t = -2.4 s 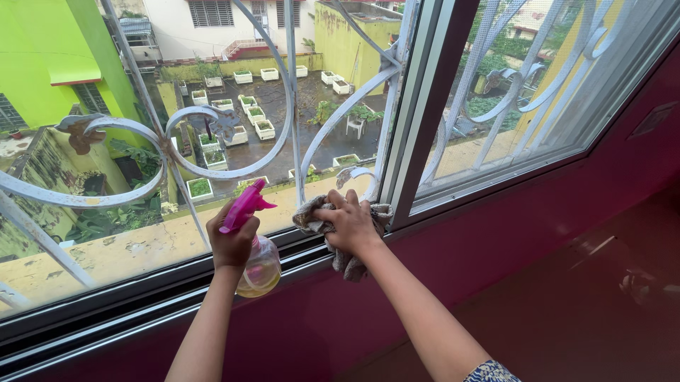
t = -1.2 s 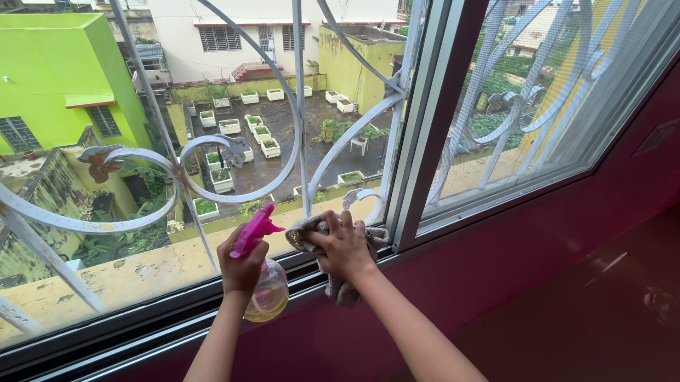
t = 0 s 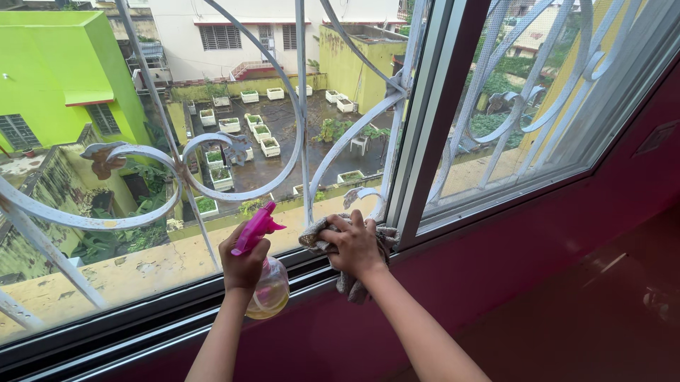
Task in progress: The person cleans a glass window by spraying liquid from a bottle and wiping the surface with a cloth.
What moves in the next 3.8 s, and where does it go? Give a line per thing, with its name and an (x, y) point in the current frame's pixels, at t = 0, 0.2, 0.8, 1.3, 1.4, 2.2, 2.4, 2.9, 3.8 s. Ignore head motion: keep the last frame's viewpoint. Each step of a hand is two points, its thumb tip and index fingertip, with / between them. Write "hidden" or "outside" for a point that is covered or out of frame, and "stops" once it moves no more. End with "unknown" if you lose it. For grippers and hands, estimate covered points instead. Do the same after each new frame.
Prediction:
clear spray bottle with pink trigger: (263, 268) (264, 268) (261, 270) (269, 236) (273, 204) (314, 33) (319, 28) (316, 27) (256, 32)
gray-brown cleaning cloth: (351, 253) (350, 253) (352, 254) (358, 170) (361, 129) (374, 100) (375, 100) (377, 107) (381, 111)
left hand: (263, 241)/(264, 225) (263, 240)/(265, 227) (263, 241)/(268, 216) (267, 193)/(264, 153) (274, 159)/(272, 126) outside outside outside outside
right hand: (337, 250)/(324, 239) (335, 250)/(323, 243) (336, 260)/(319, 248) (341, 147)/(340, 116) (351, 105)/(353, 65) (361, 67)/(367, 30) (362, 71)/(369, 36) (364, 79)/(368, 35) (368, 90)/(375, 53)

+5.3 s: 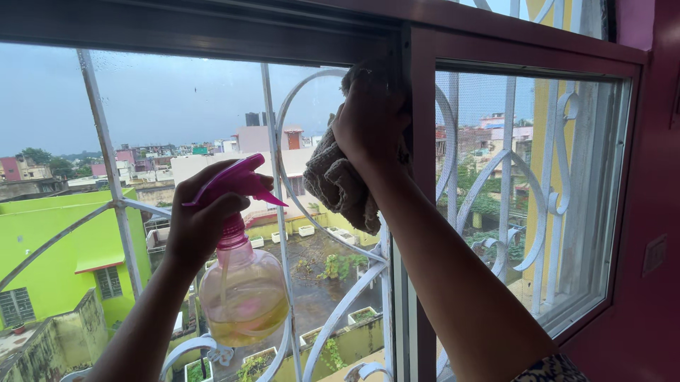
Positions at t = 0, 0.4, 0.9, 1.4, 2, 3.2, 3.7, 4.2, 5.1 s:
clear spray bottle with pink trigger: (238, 263) (240, 263) (242, 264) (244, 261) (243, 264) (248, 272) (249, 273) (249, 274) (245, 278)
gray-brown cleaning cloth: (353, 155) (350, 160) (354, 187) (358, 203) (338, 132) (361, 198) (360, 131) (356, 151) (359, 208)
left hand: (240, 204)/(255, 160) (242, 203)/(255, 158) (242, 204)/(253, 159) (241, 206)/(250, 161) (242, 210)/(251, 164) (243, 221)/(250, 175) (244, 222)/(251, 175) (246, 223)/(249, 177) (238, 225)/(241, 181)
right hand: (343, 110)/(359, 80) (345, 115)/(370, 85) (351, 148)/(369, 130) (352, 161)/(358, 134) (304, 120)/(298, 99) (347, 174)/(350, 146) (340, 106)/(339, 77) (329, 154)/(329, 101) (342, 191)/(339, 161)

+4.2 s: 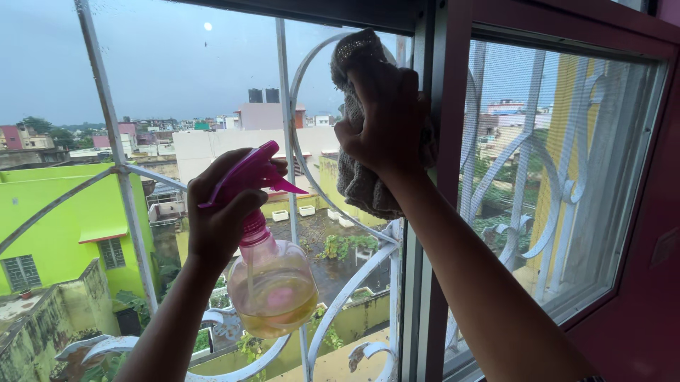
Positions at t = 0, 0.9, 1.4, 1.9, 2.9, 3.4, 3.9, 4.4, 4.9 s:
gray-brown cleaning cloth: (377, 125) (377, 187) (374, 117) (378, 152) (382, 103) (382, 119) (382, 164) (376, 205) (365, 152)
left hand: (260, 197)/(263, 148) (251, 199)/(255, 152) (251, 203)/(253, 155) (261, 201)/(261, 154) (263, 200)/(260, 155) (263, 202)/(260, 154) (266, 202)/(259, 156) (264, 204)/(263, 159) (264, 208)/(261, 162)
right hand: (348, 127)/(352, 68) (360, 168)/(358, 135) (342, 98)/(333, 56) (350, 141)/(343, 112) (357, 72)/(352, 32) (361, 83)/(380, 47) (359, 138)/(372, 98) (353, 189)/(343, 166) (330, 147)/(332, 97)

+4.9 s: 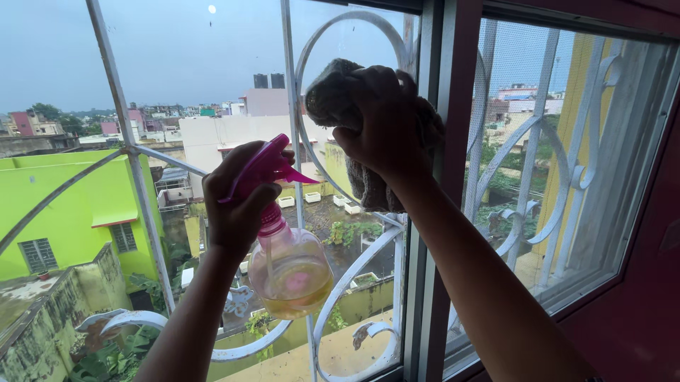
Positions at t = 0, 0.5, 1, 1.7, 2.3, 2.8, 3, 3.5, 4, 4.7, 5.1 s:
clear spray bottle with pink trigger: (279, 238) (282, 238) (285, 243) (283, 248) (286, 257) (286, 268) (283, 268) (285, 269) (289, 269) (292, 274) (292, 280)
gray-brown cleaning cloth: (374, 134) (378, 168) (379, 193) (376, 161) (377, 201) (380, 232) (380, 244) (371, 188) (381, 220) (380, 262) (373, 207)
left hand: (274, 188)/(271, 143) (276, 188)/(271, 144) (277, 195)/(275, 149) (277, 202)/(275, 157) (281, 209)/(279, 165) (283, 221)/(281, 178) (277, 220)/(278, 178) (281, 222)/(280, 178) (284, 225)/(284, 181) (286, 229)/(286, 187) (287, 238)/(282, 194)
right hand: (339, 128)/(341, 77) (347, 178)/(345, 129) (347, 193)/(344, 163) (351, 156)/(350, 123) (349, 199)/(351, 172) (352, 234)/(351, 208) (361, 245)/(356, 217) (354, 183)/(359, 150) (352, 214)/(355, 190) (363, 252)/(362, 224) (349, 198)/(354, 169)

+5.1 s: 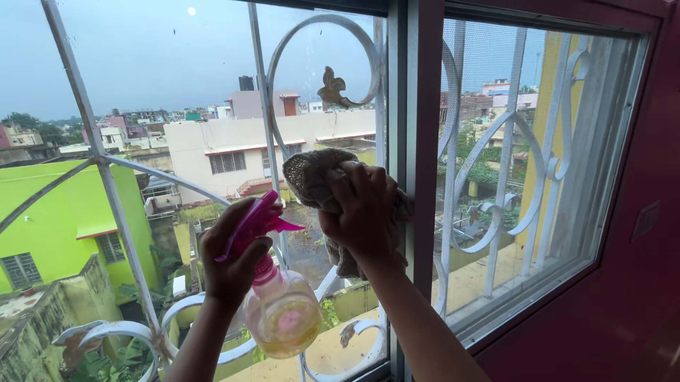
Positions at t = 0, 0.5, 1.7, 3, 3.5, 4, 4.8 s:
clear spray bottle with pink trigger: (272, 282) (275, 288) (278, 298) stops
gray-brown cleaning cloth: (348, 208) (357, 230) (350, 227) (364, 310) (358, 233) (358, 261) (366, 308)
left hand: (265, 241)/(258, 198) (269, 246)/(265, 205) (272, 255)/(267, 216) (274, 257)/(271, 220) stops
right hand: (325, 200)/(329, 172) (331, 227)/(336, 202) (335, 221)/(334, 185) (348, 295)/(348, 265) (343, 214)/(353, 178) (351, 237)/(367, 201) (357, 277)/(371, 247)

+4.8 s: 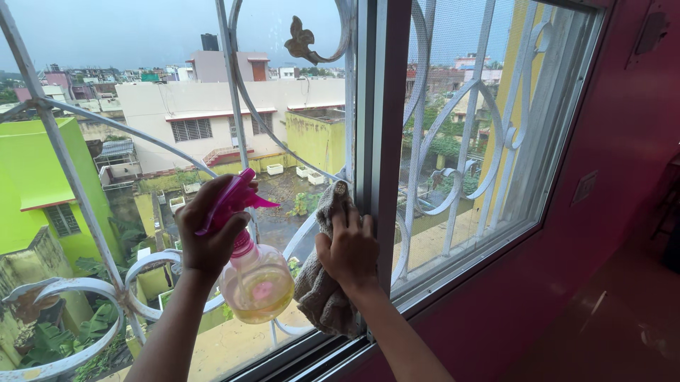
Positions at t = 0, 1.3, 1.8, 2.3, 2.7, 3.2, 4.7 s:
clear spray bottle with pink trigger: (249, 256) (249, 260) (250, 259) (253, 257) (260, 259) (257, 260) (262, 280)
gray-brown cleaning cloth: (333, 263) (334, 270) (330, 243) (332, 246) (332, 275) (335, 287) (335, 298)
left hand: (244, 215)/(238, 176) (246, 218)/(238, 181) (246, 218)/(238, 181) (247, 218)/(239, 180) (250, 218)/(241, 182) (250, 220)/(243, 185) (262, 241)/(257, 208)
right hand: (324, 234)/(339, 206) (316, 252)/(329, 214) (315, 227)/(321, 193) (312, 235)/(317, 200) (314, 265)/(314, 230) (322, 275)/(316, 239) (321, 288)/(326, 268)

